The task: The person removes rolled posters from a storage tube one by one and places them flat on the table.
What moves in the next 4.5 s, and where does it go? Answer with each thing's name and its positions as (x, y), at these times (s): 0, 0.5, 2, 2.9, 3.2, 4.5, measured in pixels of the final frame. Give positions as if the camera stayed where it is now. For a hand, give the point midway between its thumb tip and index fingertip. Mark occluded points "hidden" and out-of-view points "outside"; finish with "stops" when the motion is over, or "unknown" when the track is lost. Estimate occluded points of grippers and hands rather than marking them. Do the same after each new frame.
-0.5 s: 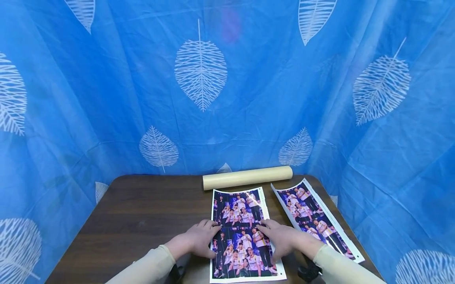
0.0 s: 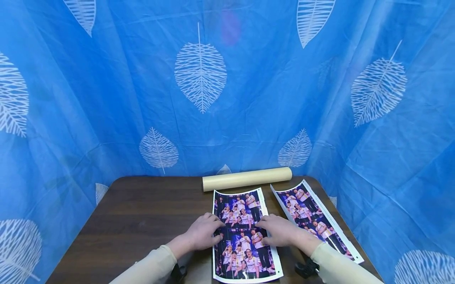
left hand: (225, 233) (228, 208) (203, 186) (206, 187) stops
right hand: (260, 235) (251, 210) (227, 179) stops

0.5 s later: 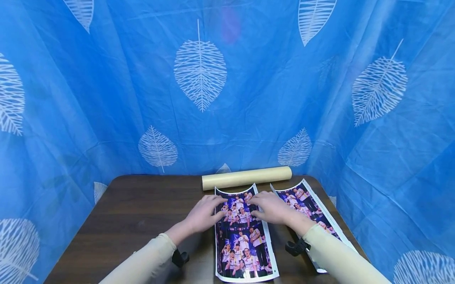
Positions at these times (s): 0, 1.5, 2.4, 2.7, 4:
left hand: (227, 207) (202, 185) (205, 186) stops
right hand: (250, 209) (226, 178) stops

